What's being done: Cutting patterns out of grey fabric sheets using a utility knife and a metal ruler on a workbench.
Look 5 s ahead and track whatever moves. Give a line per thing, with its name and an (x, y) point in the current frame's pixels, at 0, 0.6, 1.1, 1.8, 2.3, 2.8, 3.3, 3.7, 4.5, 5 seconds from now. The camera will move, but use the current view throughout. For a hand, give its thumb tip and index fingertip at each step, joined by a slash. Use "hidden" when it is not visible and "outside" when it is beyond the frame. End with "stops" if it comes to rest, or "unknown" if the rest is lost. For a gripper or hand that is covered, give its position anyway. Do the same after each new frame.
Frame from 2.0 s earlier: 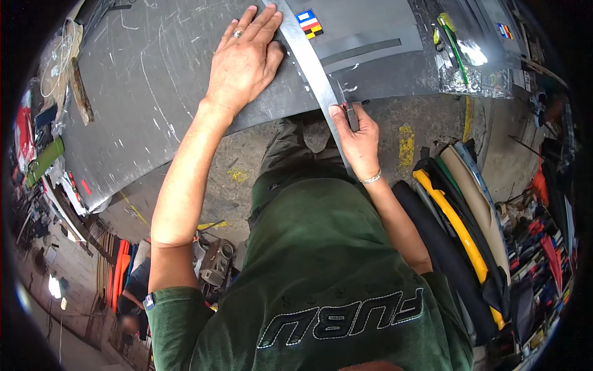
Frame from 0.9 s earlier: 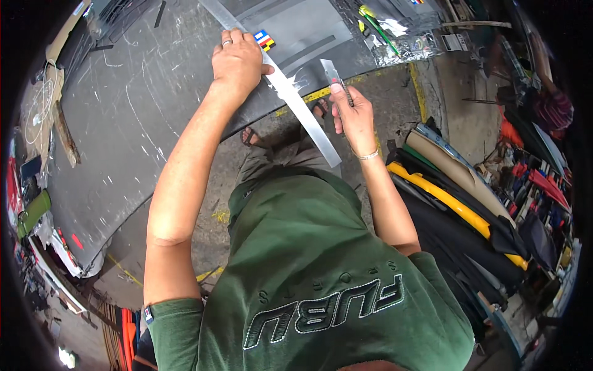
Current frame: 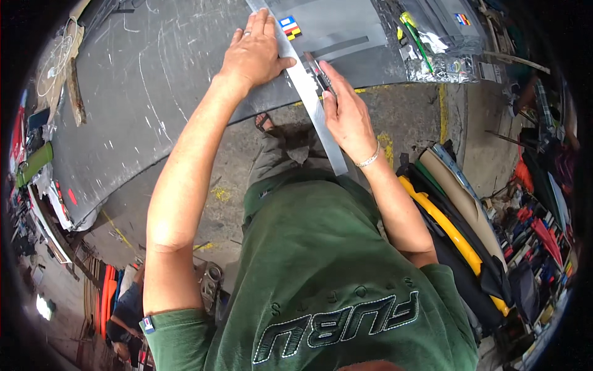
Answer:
long metal ruler: (297, 72) (302, 78) (304, 80) (305, 82) (305, 82) (300, 80) (303, 80) stops
utility knife: (321, 76) (317, 78) (316, 78) (317, 75) (319, 77) (423, 53) (351, 48) (306, 51) stops
right hand: (332, 93)/(329, 62) (333, 101)/(326, 68) (333, 102)/(324, 68) (335, 96)/(321, 65) (338, 99)/(324, 69) (482, 63)/(398, 19) (302, 9)/outside outside/(281, 5) outside/(276, 10) outside

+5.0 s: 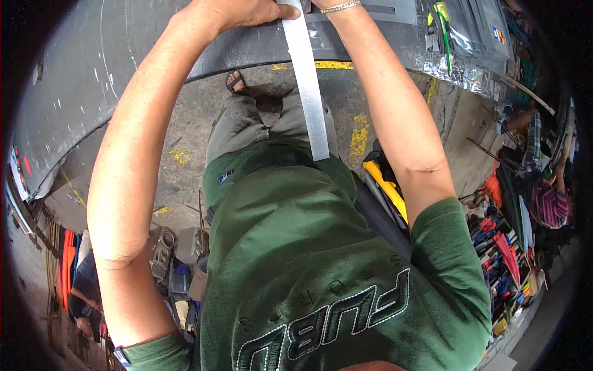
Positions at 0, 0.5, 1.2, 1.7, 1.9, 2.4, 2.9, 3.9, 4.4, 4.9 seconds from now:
long metal ruler: (298, 41) (299, 40) (286, 24) (311, 24) (323, 26) (394, 18) outside outside stops
utility knife: (307, 6) (306, 6) (456, 66) (460, 136) (413, 84) (443, 39) (414, 8) (267, 6) stops
grey fabric sheet with slots and flag patch: (387, 11) (387, 11) (387, 11) (387, 11) (387, 11) outside outside outside stops
left hand: (291, 12)/outside (291, 12)/outside (270, 25)/outside (331, 111)/(337, 110) (348, 125)/(339, 118) (337, 55)/(324, 14) (238, 19)/outside (232, 13)/outside stops
right hand: outside outside (450, 73)/(461, 63) (423, 133)/(412, 133) (377, 98)/(378, 98) (416, 43)/(424, 44) (405, 25)/outside (288, 18)/outside stops

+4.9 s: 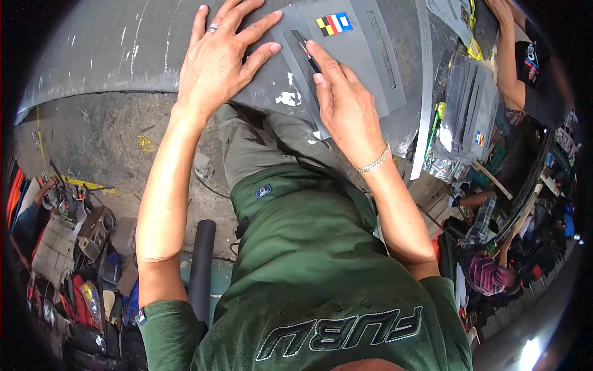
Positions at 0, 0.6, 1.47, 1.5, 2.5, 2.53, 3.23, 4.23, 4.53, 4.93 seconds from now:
utility knife: (310, 59) (309, 58) (301, 60) (301, 59) (301, 60) (300, 58) (347, 28) (356, 177) (371, 183) (418, 171)
grey fabric sheet with slots and flag patch: (348, 56) (348, 56) (348, 56) (348, 56) (348, 56) (348, 56) (357, 60) (317, 70) (319, 66) (330, 68)
right hand: (321, 79)/(315, 45) (320, 80)/(312, 47) (313, 82)/(310, 47) (313, 82)/(310, 47) (313, 83)/(307, 47) (313, 82)/(307, 47) (313, 48)/(331, 40) (346, 173)/(358, 172) (364, 182)/(368, 180) (410, 161)/(412, 166)

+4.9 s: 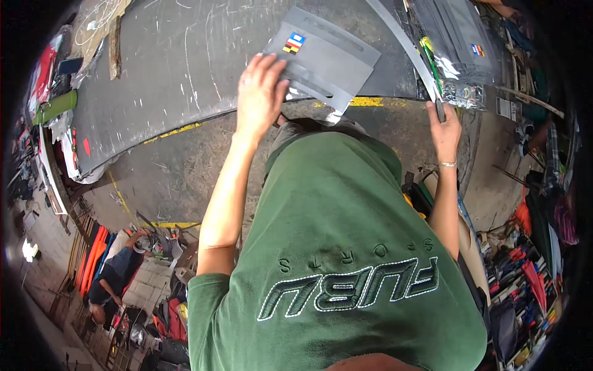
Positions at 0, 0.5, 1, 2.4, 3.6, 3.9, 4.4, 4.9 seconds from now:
long metal ruler: (404, 39) (405, 41) (407, 39) outside stops
utility knife: (438, 106) (436, 97) (435, 93) (375, 55) (375, 55) (375, 55) hidden hidden
grey fabric sheet with slots and flag patch: (324, 60) (329, 43) (326, 42) (306, 53) (276, 48) (272, 46) (276, 61) (286, 62)
left hand: (288, 82)/(283, 61) (260, 67)/(255, 56) (284, 39)/(262, 33) (280, 74)/(277, 58) (236, 35)/(243, 23) (277, 63)/(243, 13) (257, 29)/(270, 25) (263, 23)/(262, 9)
right hand: (431, 103)/(439, 108) (427, 98)/(439, 94) (425, 94)/(436, 87) (336, 76)/(354, 67) (291, 66)/(284, 55) (293, 47)/(287, 34) (303, 26)/(303, 32) (291, 20)/(300, 27)

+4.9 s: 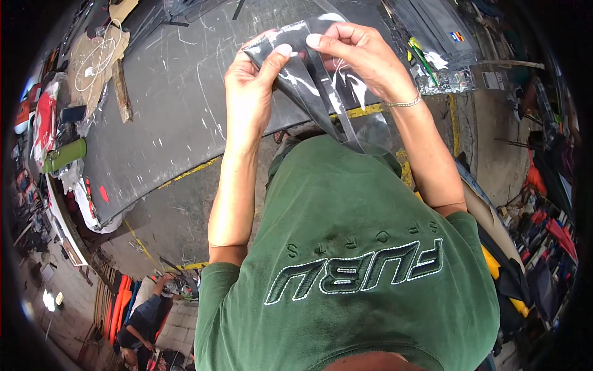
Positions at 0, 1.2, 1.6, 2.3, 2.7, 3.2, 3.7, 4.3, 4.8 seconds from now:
long metal ruler: (330, 7) (330, 7) (330, 7) (330, 7) (330, 7) (330, 7) (330, 7) (330, 7) (369, 28)
utility knife: hidden hidden hidden hidden hidden hidden (375, 61) (390, 52) (402, 56)
grey fabric sheet with slots and flag patch: (310, 83) (317, 87) (312, 80) (317, 81) (318, 82) (291, 60) (298, 80) (305, 71) (303, 66)
left hand: (288, 50)/(281, 37) (293, 46)/(290, 46) (293, 48)/(286, 45) (288, 41)/(288, 42) (283, 39)/(286, 42) (256, 61)/(249, 67) (266, 97)/(259, 83) (280, 90)/(267, 81) (294, 95)/(260, 70)
right hand: (314, 45)/(319, 50) (326, 43)/(334, 50) (325, 47)/(335, 50) (327, 43)/(332, 47) (328, 37)/(332, 42) (348, 75)/(341, 72) (378, 69)/(384, 52) (387, 59)/(398, 48) (396, 58)/(405, 53)

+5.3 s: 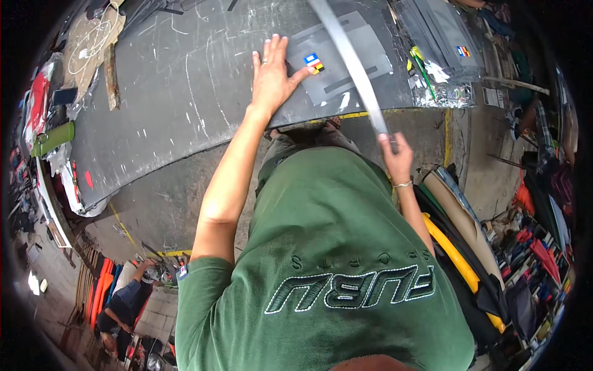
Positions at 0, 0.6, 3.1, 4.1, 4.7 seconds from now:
long metal ruler: (345, 48) (369, 71) (337, 69) (307, 80) (310, 88)
utility knife: (393, 143) (419, 116) (379, 121) (348, 131) (344, 128)
left hand: (317, 74)/(285, 39) outside unknown
right hand: (384, 135)/(394, 143) (409, 117)/(411, 118) (375, 123)/(383, 124) (337, 129)/(344, 128) (333, 124)/(337, 124)

